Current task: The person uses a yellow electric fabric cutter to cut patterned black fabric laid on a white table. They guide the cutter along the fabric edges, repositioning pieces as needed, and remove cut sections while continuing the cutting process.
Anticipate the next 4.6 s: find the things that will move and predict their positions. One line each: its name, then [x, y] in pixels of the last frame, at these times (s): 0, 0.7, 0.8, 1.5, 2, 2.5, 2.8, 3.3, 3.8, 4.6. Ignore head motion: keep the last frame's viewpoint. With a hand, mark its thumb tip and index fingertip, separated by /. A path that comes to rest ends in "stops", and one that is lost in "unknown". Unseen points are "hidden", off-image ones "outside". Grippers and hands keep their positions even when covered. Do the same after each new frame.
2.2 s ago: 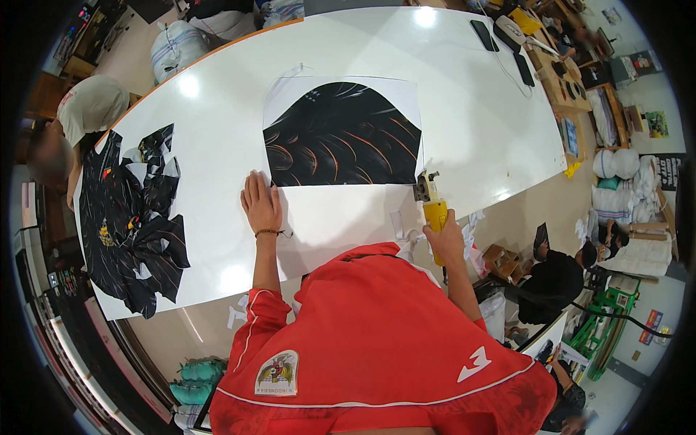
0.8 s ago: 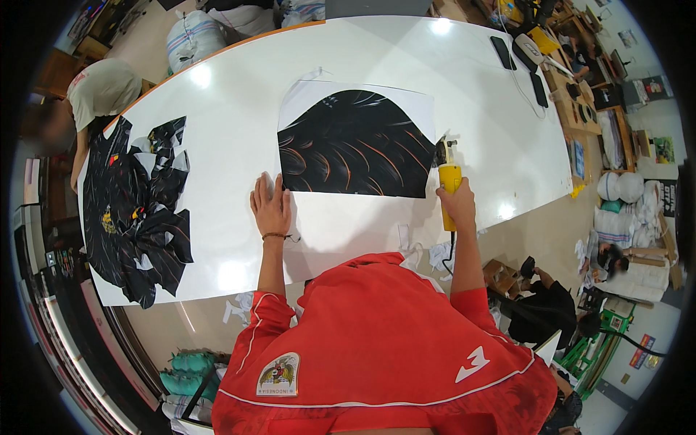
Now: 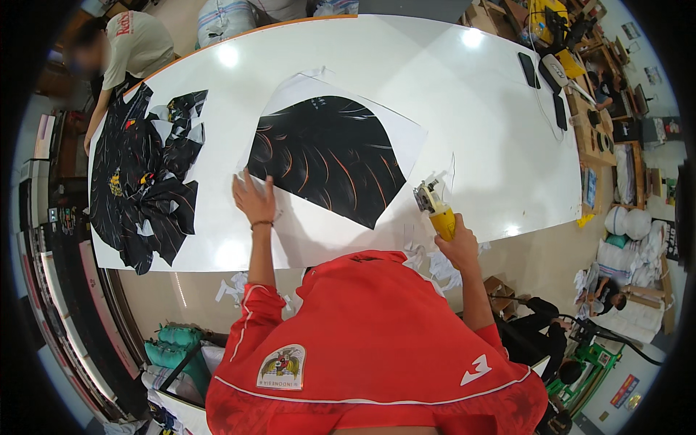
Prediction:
yellow electric fabric cutter: [440, 219] [433, 205] [431, 199] [416, 151] [403, 118] [379, 95] [364, 88] [328, 88] [285, 102] [457, 171]
black patterned fabric sleeve piece: [329, 158] [328, 164] [327, 160] [328, 161] [328, 164] [328, 162] [329, 161] [327, 161] [325, 159] [328, 174]
left hand: [269, 179]/[244, 169] [298, 200]/[269, 188] [297, 197]/[269, 185] [299, 198]/[270, 186] [300, 201]/[270, 189] [300, 204]/[269, 192] [301, 205]/[268, 193] [301, 203]/[270, 194] [301, 202]/[271, 191] [281, 162]/[264, 153]
right hand: [438, 236]/[453, 220] [432, 224]/[446, 208] [430, 218]/[444, 203] [415, 171]/[430, 155] [409, 137]/[416, 116] [392, 109]/[385, 84] [378, 97]/[366, 77] [344, 93]/[329, 76] [303, 108]/[291, 89] [452, 181]/[453, 176]

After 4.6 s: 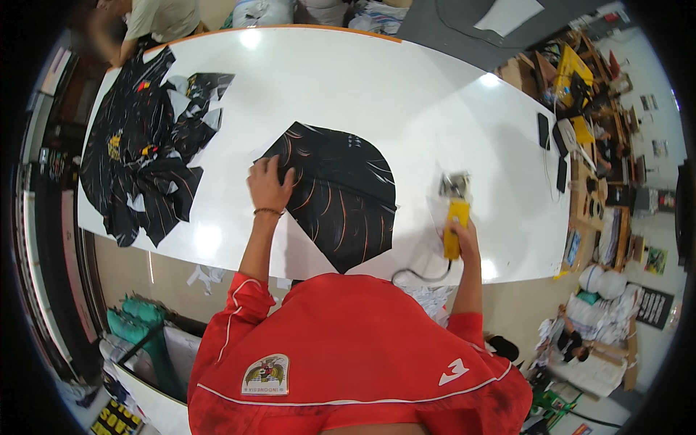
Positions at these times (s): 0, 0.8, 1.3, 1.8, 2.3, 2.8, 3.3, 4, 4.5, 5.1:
yellow electric fabric cutter: [457, 214] [466, 298] [441, 259] [461, 232] [465, 224] [462, 196] [459, 174] [481, 145] [487, 142] [486, 147]
black patterned fabric sleeve piece: [335, 192] [441, 196] [375, 187] [374, 188] [373, 189] [372, 190] [373, 191] [363, 187] [319, 183] [197, 165]
left hand: [292, 170]/[276, 157] [396, 218]/[401, 185] [267, 208]/[255, 192] unknown
right hand: [451, 223]/[452, 217] [454, 300]/[459, 297] [429, 272]/[443, 264] [451, 247]/[468, 240] [455, 240]/[470, 231] [454, 212]/[469, 202] [451, 191]/[466, 182] [479, 148]/[479, 155] [463, 150]/[474, 138] [422, 242]/[420, 238]

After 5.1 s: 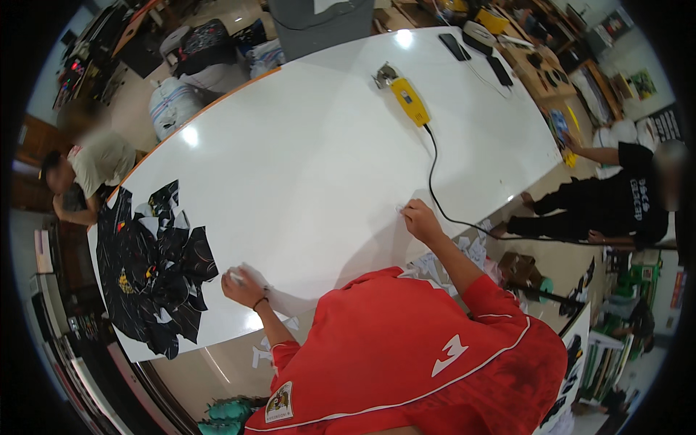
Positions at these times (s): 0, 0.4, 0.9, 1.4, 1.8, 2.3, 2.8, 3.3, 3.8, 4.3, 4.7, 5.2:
yellow electric fabric cutter: [407, 98] [407, 98] [407, 98] [405, 93] [416, 104] [468, 133] [480, 124] [486, 109] stops
left hand: [237, 268]/[225, 271] [247, 259]/[234, 261] [254, 262]/[240, 262] [252, 264]/[235, 267] [250, 261]/[233, 265] [248, 258]/[232, 264] [249, 257]/[234, 260] [326, 236]/[323, 248] [315, 233]/[311, 245] [322, 233]/[318, 243] [326, 233]/[324, 243] [329, 228]/[325, 237]
right hand: [407, 215]/[404, 213] [430, 240]/[428, 230] [427, 116]/[436, 110] [408, 108]/[418, 108] [417, 119]/[430, 120] [465, 146]/[475, 150] [476, 136]/[483, 139] [483, 123]/[484, 118] [484, 131]/[488, 128] [488, 131]/[489, 128] [489, 128]/[489, 126] [492, 124]/[491, 123]

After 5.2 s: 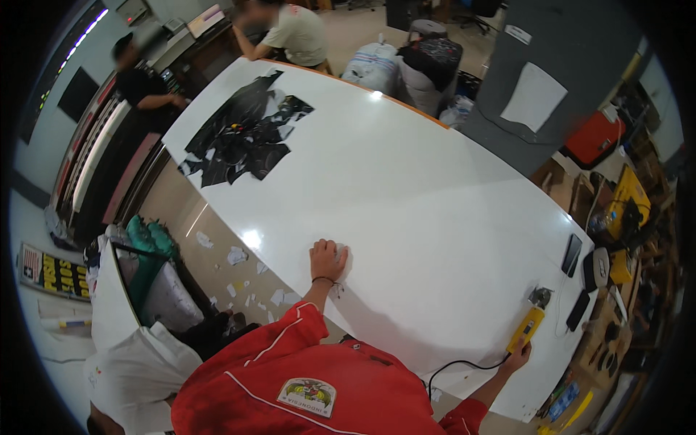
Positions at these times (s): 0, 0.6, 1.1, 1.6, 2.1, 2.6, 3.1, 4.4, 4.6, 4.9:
yellow electric fabric cutter: [529, 323] [529, 325] [529, 327] [529, 324] [527, 325] [527, 323] [530, 324] [541, 386] stops
left hand: [345, 250]/[336, 251] [346, 248]/[336, 250] [344, 249]/[333, 250] [344, 247]/[334, 249] [498, 417]/[509, 419] [473, 293]/[465, 287] [404, 296]/[382, 301] [392, 271]/[368, 289] [382, 272]/[362, 292] [364, 277]/[342, 272]
right hand: [523, 338]/[524, 337] [523, 337]/[522, 336] [522, 337]/[521, 337] [521, 336]/[521, 337] [519, 339]/[520, 337] [513, 330]/[516, 332] [511, 327]/[515, 333] [592, 357]/[592, 361] [607, 334]/[610, 345] [609, 322]/[613, 333]

